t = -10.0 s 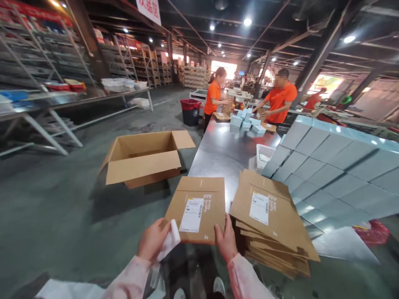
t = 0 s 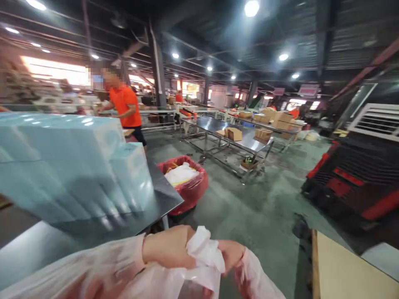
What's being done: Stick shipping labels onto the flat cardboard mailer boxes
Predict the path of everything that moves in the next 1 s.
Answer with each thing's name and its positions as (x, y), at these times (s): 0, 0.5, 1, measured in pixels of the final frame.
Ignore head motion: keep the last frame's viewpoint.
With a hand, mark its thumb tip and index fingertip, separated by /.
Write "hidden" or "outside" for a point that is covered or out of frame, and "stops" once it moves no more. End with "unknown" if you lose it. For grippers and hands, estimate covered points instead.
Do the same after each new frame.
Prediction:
white label backing paper strip: (201, 257) (208, 177) (213, 171)
left hand: (193, 261)/(195, 256) (210, 147)/(211, 147) (225, 166)/(226, 167)
right hand: outside/(218, 284) (234, 201)/(236, 206) (226, 165)/(227, 168)

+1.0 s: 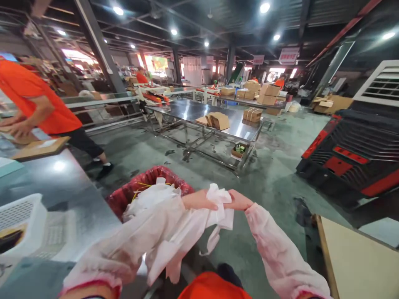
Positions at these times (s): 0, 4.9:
left hand: (217, 209)/(220, 200) (115, 180)/(108, 187)
right hand: (219, 208)/(221, 207) (91, 180)/(97, 182)

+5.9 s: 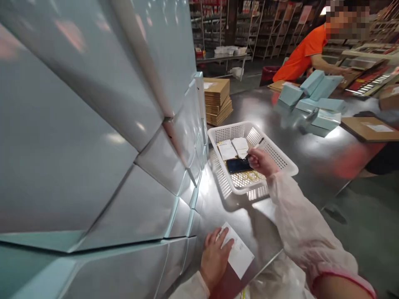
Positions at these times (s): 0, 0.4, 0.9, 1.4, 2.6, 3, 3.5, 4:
white shipping label: (236, 250) (229, 239) stops
white pen with black ends: (254, 149) (253, 214) (244, 223) (242, 226) (242, 225) (244, 227) (244, 224) (244, 223)
right hand: (245, 152)/(250, 158) (234, 215)/(242, 221) (230, 220)/(237, 232) (229, 222)/(235, 232) (230, 221)/(236, 232) (232, 220)/(239, 233) stops

